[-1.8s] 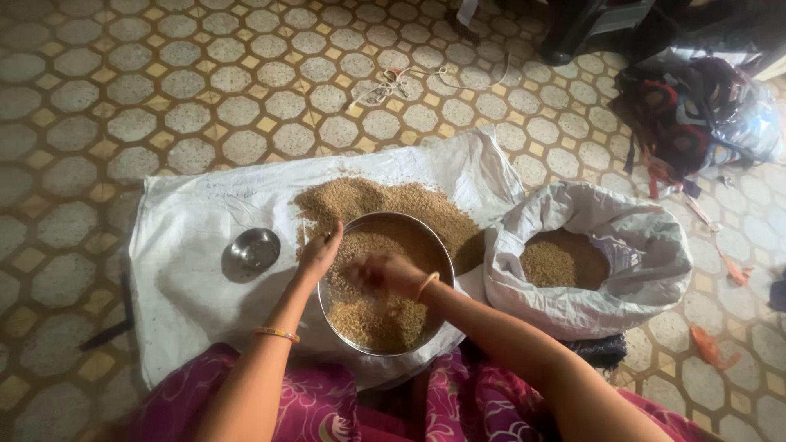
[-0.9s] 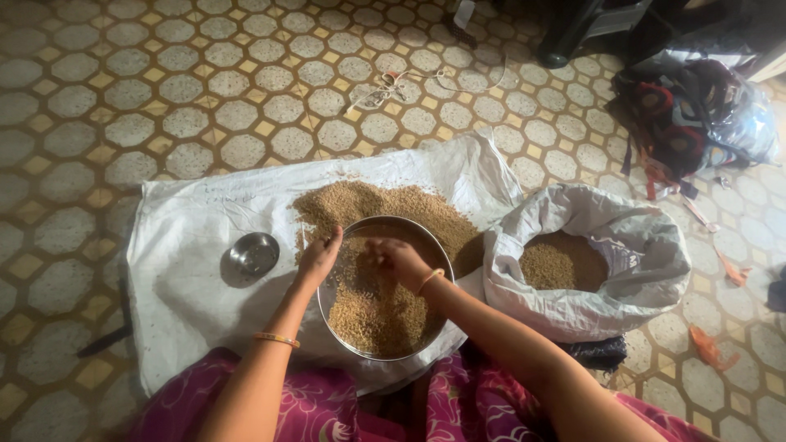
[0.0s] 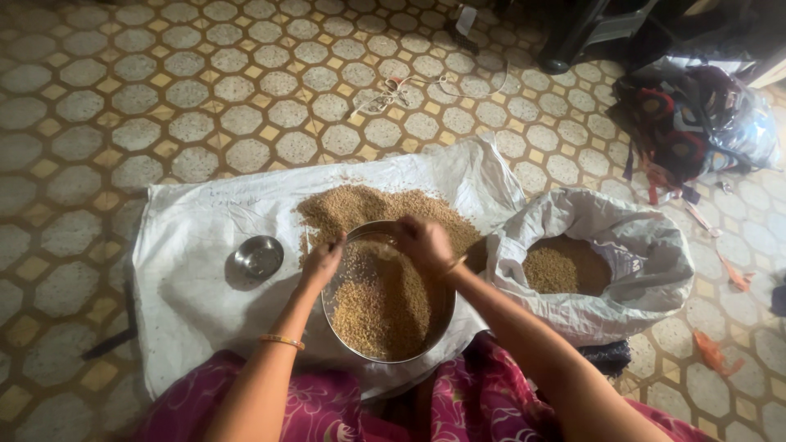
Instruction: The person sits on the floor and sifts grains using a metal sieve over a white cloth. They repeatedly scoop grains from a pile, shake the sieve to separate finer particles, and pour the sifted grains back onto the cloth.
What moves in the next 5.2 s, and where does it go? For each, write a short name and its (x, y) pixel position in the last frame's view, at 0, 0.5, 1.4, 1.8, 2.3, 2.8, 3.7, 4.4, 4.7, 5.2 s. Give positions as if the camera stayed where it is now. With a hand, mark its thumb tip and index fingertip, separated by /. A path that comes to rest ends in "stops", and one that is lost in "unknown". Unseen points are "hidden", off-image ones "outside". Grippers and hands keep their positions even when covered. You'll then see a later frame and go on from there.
left hand: (342, 234)/(336, 261) (340, 238)/(339, 238) (345, 241)/(341, 262) (347, 241)/(345, 260) (347, 241)/(346, 254) (346, 240)/(346, 256) (340, 238)/(331, 264) (357, 246)/(345, 234) (344, 245)/(342, 237) (346, 237)/(343, 234)
right hand: (402, 233)/(398, 228) (409, 227)/(401, 216) (361, 276)/(353, 268) (372, 255)/(357, 250) (363, 264)/(363, 277) (363, 296)/(358, 297) (367, 270)/(353, 265) (434, 234)/(427, 228) (387, 225)/(377, 215) (384, 247)/(378, 246)

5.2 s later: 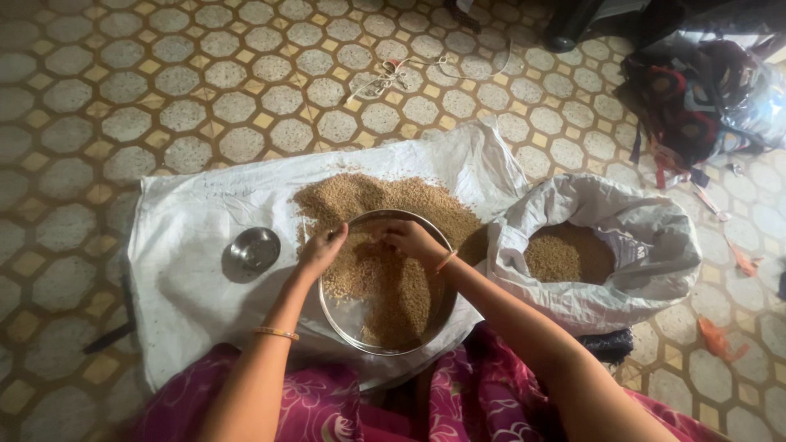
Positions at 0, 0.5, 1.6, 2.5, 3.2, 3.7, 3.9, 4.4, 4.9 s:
left hand: (345, 226)/(342, 222) (342, 226)/(329, 253) (342, 225)/(331, 253) (342, 226)/(332, 252) (343, 226)/(333, 252) (343, 226)/(332, 253) (342, 226)/(330, 254) (345, 226)/(334, 254) (339, 223)/(339, 243)
right hand: (384, 235)/(378, 234) (364, 294)/(359, 305) (364, 289)/(356, 298) (368, 276)/(360, 284) (373, 308)/(373, 315) (361, 267)/(358, 265) (361, 273)/(356, 270) (363, 257)/(366, 257) (282, 212)/(279, 215)

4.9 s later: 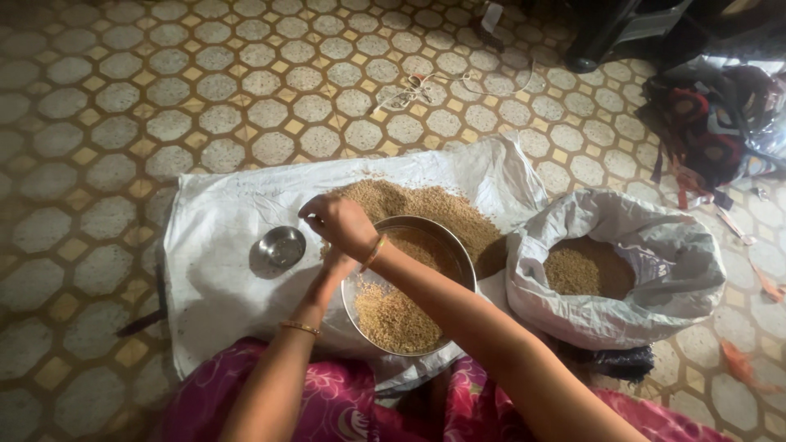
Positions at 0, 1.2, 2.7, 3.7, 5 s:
round metal sieve: (408, 286) (404, 283) (407, 285) (404, 283) (414, 228)
left hand: (359, 225)/(359, 245) (361, 229)/(357, 227) (363, 230)/(357, 226) (363, 228)/(360, 249) (352, 217)/(347, 228)
right hand: (308, 211)/(305, 214) (419, 251)/(408, 232) (376, 302)/(353, 291) (394, 285)/(384, 273) (465, 199)/(452, 206)

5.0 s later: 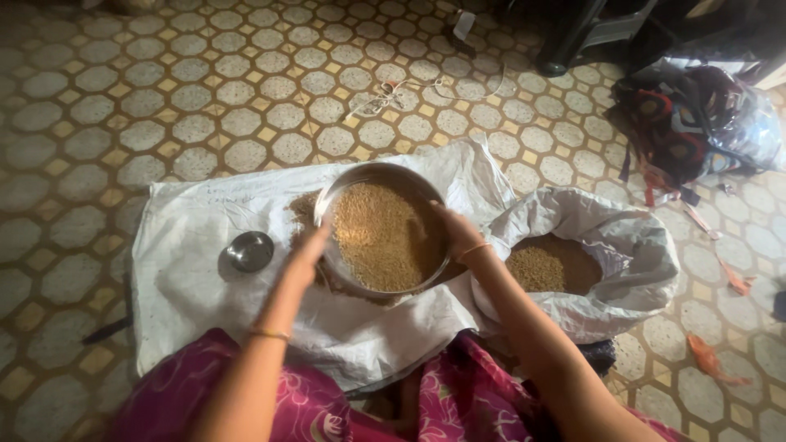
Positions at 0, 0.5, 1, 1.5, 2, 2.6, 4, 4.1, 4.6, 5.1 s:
round metal sieve: (384, 230) (366, 226) (379, 234) (369, 276) stops
left hand: (325, 220)/(321, 232) (300, 220)/(293, 220) (322, 230)/(303, 238) (319, 237)/(320, 250) (325, 240)/(320, 258) stops
right hand: (431, 201)/(420, 208) (430, 187)/(411, 198) (429, 201)/(420, 208) (410, 252)/(414, 281) (396, 176)/(391, 149) (364, 311)/(348, 312) (367, 254)/(358, 249) (380, 267)/(374, 265) (384, 256)/(376, 259) (396, 262)/(397, 263)

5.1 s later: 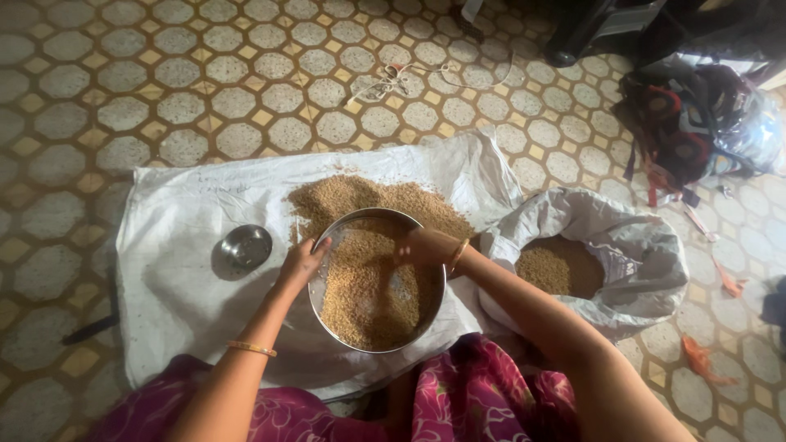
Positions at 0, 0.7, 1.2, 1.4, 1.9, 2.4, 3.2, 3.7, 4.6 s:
left hand: (329, 241)/(324, 253) (328, 239)/(323, 249) (327, 239)/(324, 246) (329, 237)/(325, 244) (330, 238)/(326, 249) (329, 240)/(325, 248) (331, 241)/(328, 246) (330, 239)/(326, 245) (330, 241)/(330, 238)
right hand: (401, 264)/(401, 264) (393, 313)/(382, 316) (381, 326)/(376, 328) (336, 307)/(323, 297) (378, 254)/(368, 262) (366, 292)/(355, 296) (353, 257)/(338, 259) (365, 261)/(360, 263) (358, 210)/(356, 206)

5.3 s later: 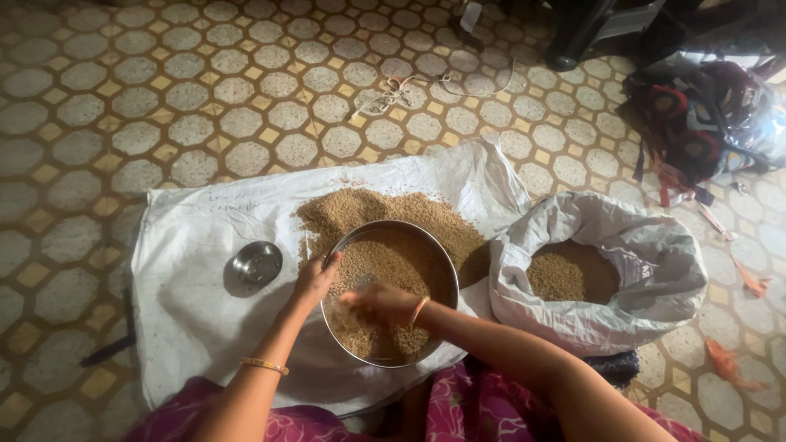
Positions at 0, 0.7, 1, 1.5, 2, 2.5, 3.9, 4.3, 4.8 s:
left hand: (339, 254)/(339, 251) (340, 254)/(340, 252) (341, 252)/(340, 255) (336, 255)/(338, 257) (329, 250)/(330, 264) (332, 251)/(336, 247) (333, 251)/(336, 261) (336, 250)/(336, 247) (334, 252)/(333, 238)
right hand: (346, 296)/(352, 310) (371, 264)/(362, 256) (349, 308)/(338, 309) (426, 250)/(425, 238) (373, 232)/(376, 228) (366, 260)/(358, 260) (347, 301)/(335, 308) (427, 251)/(435, 236) (371, 220)/(358, 218)

